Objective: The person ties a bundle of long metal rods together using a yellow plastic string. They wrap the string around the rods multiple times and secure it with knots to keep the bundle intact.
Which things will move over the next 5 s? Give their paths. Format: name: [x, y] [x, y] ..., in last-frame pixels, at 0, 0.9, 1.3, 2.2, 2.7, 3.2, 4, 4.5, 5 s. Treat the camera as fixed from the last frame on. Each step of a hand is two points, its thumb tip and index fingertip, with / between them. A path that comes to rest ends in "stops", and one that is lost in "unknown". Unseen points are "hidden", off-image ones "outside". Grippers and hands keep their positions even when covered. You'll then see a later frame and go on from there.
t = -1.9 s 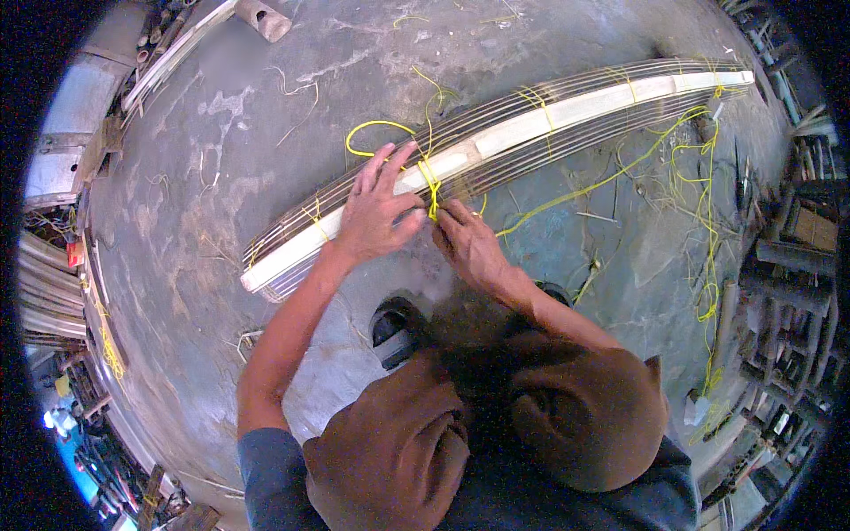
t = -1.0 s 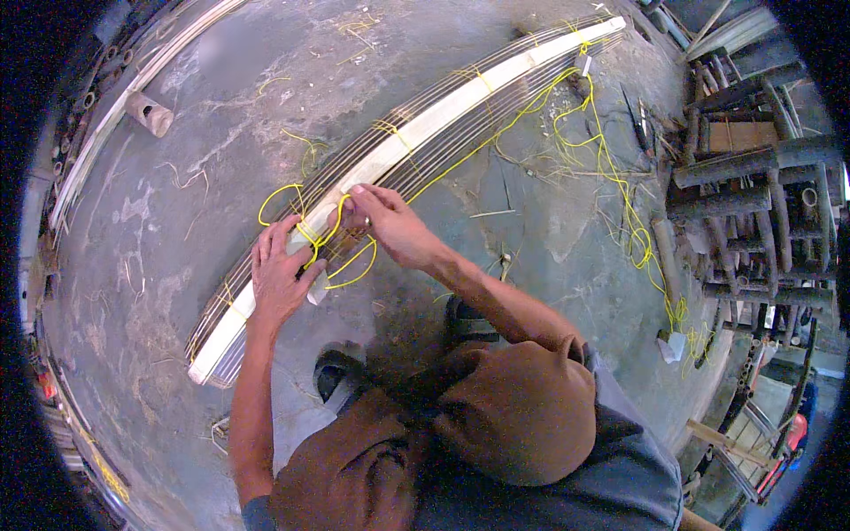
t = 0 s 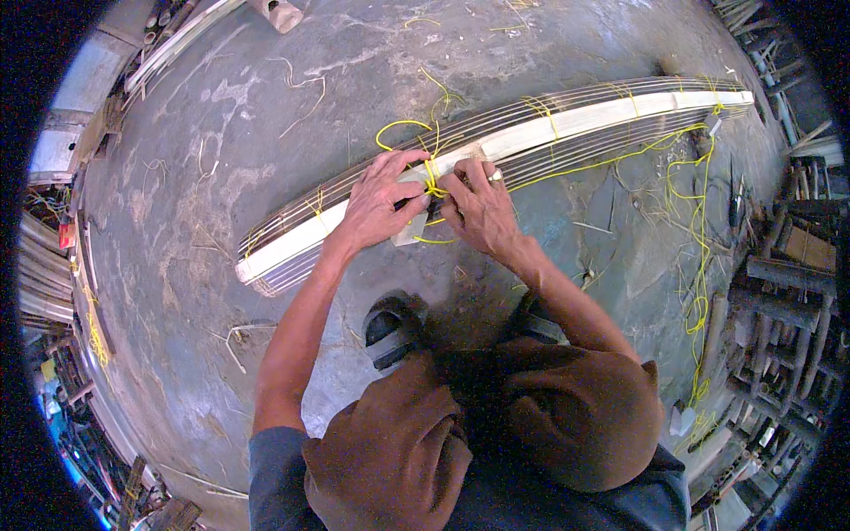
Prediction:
bundle of long slats: [511, 139] [511, 139] [512, 140] [512, 140] [509, 143] [509, 143] [508, 142] [613, 126] [613, 115]
yellow plastic string: [436, 190] [446, 184] [433, 187] [429, 190] [445, 195] [448, 200] [697, 165] [697, 165] [688, 222]
left hand: [424, 202]/[417, 200] [433, 202]/[426, 200] [433, 199]/[426, 193] [420, 188]/[416, 182] [433, 191]/[426, 185] [437, 207]/[446, 187] [443, 232]/[429, 180] [481, 174]/[470, 118] [509, 137]/[501, 98]
right hand: [452, 194]/[449, 182] [470, 144]/[473, 158] [431, 196]/[432, 184] [437, 188]/[437, 180] [461, 205]/[461, 178] [465, 212]/[461, 170] [526, 108]/[541, 79] [662, 186]/[675, 181] [690, 164]/[687, 171]

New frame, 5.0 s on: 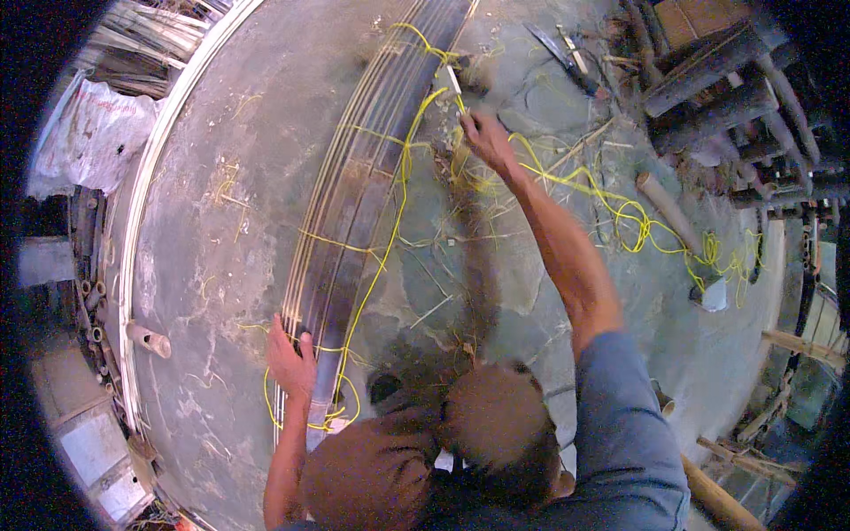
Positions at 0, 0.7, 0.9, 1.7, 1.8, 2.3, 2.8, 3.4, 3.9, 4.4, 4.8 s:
bundle of long slats: [348, 206] [372, 170] [368, 169] [390, 168] [394, 152] [380, 133] [394, 131] [391, 140] [393, 153] [386, 158] [344, 233]
yellow plastic string: [531, 166] [667, 166] [598, 209] [500, 144] [509, 148] [492, 110] [492, 110] [492, 110] [477, 102] [501, 114] [571, 125]
short bamboo log: [467, 73] [467, 73] [467, 73] [467, 73] [467, 73] [467, 73] [375, 44] [335, 105] stops
left hand: [307, 334]/[277, 315] [319, 344]/[287, 322] [322, 343]/[290, 324] [306, 351]/[280, 340] [312, 318]/[281, 304] [294, 164]/[305, 177] [370, 174]/[389, 215] [379, 193]/[397, 234] [373, 179]/[389, 216] [353, 147]/[364, 178] [460, 110]/[468, 129]
right hand: [471, 119]/[480, 122] [821, 293]/[823, 284] [733, 279]/[737, 257] [518, 150]/[517, 146] [526, 159]/[524, 156] [465, 76]/[465, 44] [468, 89]/[472, 59] [455, 113]/[451, 126] [467, 96]/[468, 115] [516, 114]/[517, 124] [632, 136]/[636, 149]

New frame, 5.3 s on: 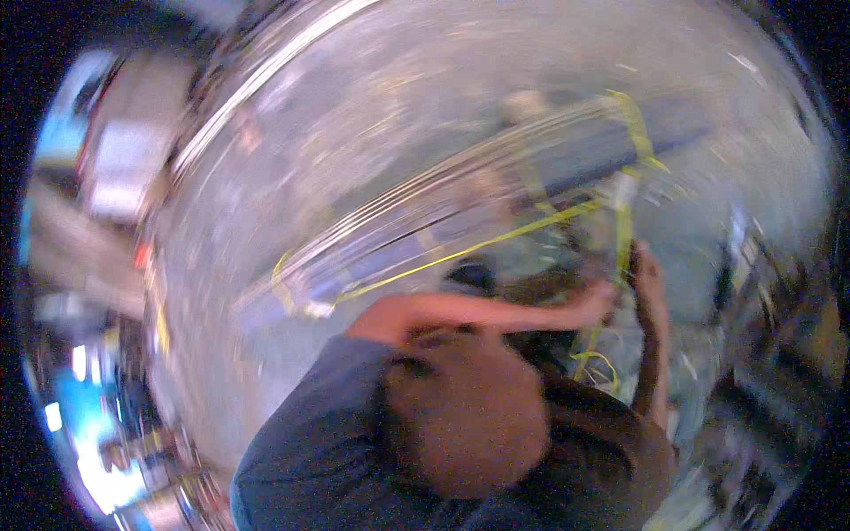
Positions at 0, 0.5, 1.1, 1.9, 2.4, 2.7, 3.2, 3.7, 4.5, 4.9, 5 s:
yellow plastic string: [622, 252] [555, 230] [488, 266] [500, 263] [525, 232] [652, 248] [622, 265] [621, 276] [672, 261] [734, 263] [731, 255]
left hand: [616, 303]/[615, 308] [444, 295]/[434, 270] [335, 345]/[332, 345] [341, 346]/[335, 337] [408, 329]/[402, 324] [614, 292]/[611, 286] [620, 281]/[614, 286] [613, 65]/[622, 87] [600, 117]/[595, 129] [604, 108]/[596, 119] [606, 109]/[599, 120]
right hand: [644, 261]/[637, 270] [662, 236]/[655, 245] [640, 202]/[633, 208] [661, 220]/[654, 218] [677, 263]/[679, 253] [684, 324]/[684, 323] [636, 261]/[636, 255] [604, 182]/[604, 181] [672, 158]/[670, 163] [747, 156]/[744, 160] [751, 147]/[745, 148]

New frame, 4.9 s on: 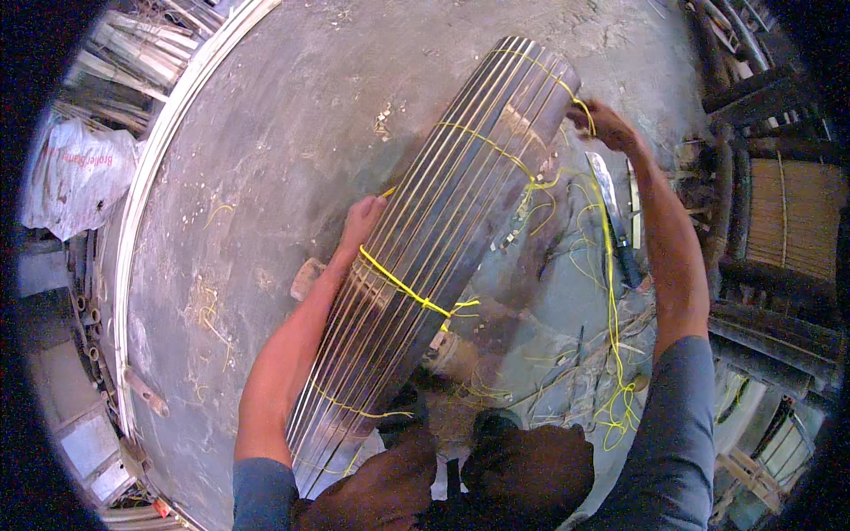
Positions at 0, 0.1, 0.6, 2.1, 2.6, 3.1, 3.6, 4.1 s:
yellow plastic string: [608, 252] [601, 246] [524, 217] [587, 199] [597, 196] [608, 197] [451, 73] [446, 168]
left hand: [378, 198]/[380, 209] [381, 197]/[383, 207] [377, 197]/[383, 202] [414, 197]/[417, 195] [427, 194]/[432, 189] [432, 190]/[434, 195] [378, 180]/[380, 187] [306, 231]/[319, 236]
right hand: [563, 114]/[561, 117] [562, 98]/[556, 100] [509, 229]/[521, 209] [545, 55]/[540, 55] [549, 52]/[542, 50] [558, 65]/[553, 62] outside [652, 261]/[634, 208]

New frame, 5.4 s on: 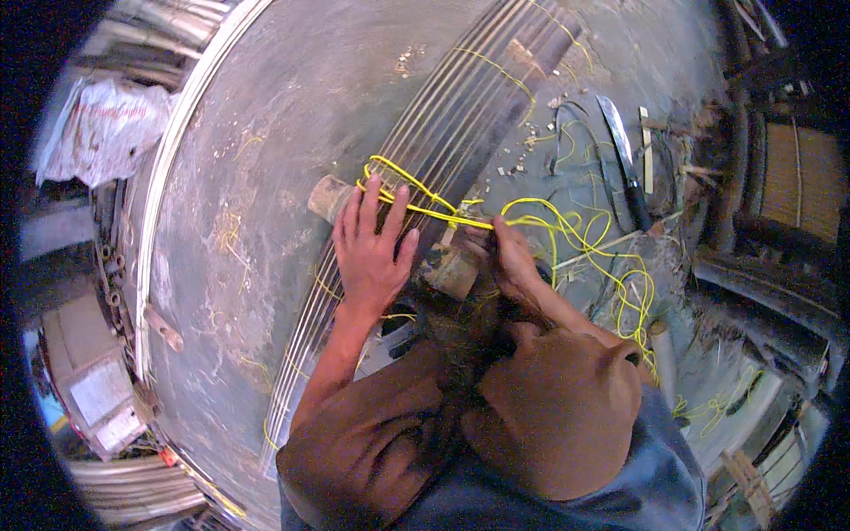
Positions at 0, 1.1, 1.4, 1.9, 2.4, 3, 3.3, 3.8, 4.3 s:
bundle of long slats: [398, 212] [436, 167] [436, 167] [436, 167] [436, 167] [411, 158] [384, 222] [412, 235] [412, 235]
yellow plastic string: [498, 223] [553, 189] [610, 220] [450, 23] [371, 91] [427, 123] [416, 282] [491, 294] [442, 262]
left hand: [410, 232]/[402, 192] [387, 149]/[394, 158] [398, 142]/[403, 151] [411, 117]/[413, 125] [257, 126]/[273, 152] [403, 225]/[370, 187] [410, 223]/[390, 188] [463, 322]/[458, 315] [480, 334]/[482, 328]
right hand: [494, 211]/[474, 220] [512, 165]/[499, 163] [568, 85]/[563, 90] outside [425, 152]/[415, 146] [365, 165]/[364, 194] [394, 240]/[399, 251] [525, 291]/[522, 284] [440, 267]/[439, 277]

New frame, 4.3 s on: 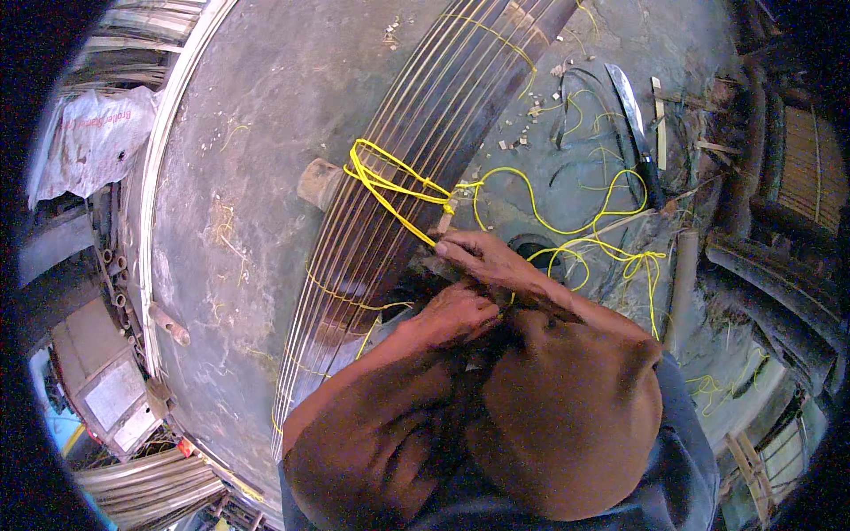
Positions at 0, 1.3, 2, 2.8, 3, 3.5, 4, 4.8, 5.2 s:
bundle of long slats: [372, 226] [372, 226] [372, 226] [372, 226] [372, 226] [352, 269] [390, 195] [402, 208] [402, 208]
yellow plastic string: [445, 243] [399, 215] [383, 108] [341, 80] [355, 77] [343, 117] [495, 74] [439, 231] [439, 215]
left hand: [487, 318]/[489, 311] [334, 144]/[339, 168] [350, 134]/[347, 158] [292, 149]/[309, 171] [291, 141]/[300, 173] [396, 227]/[335, 203] [391, 193]/[379, 189] [506, 318]/[526, 310] [345, 134]/[355, 132]
right hand: [443, 250]/[442, 259] [510, 148]/[514, 145] outside outside [395, 146]/[371, 110] [360, 168]/[364, 193] unknown

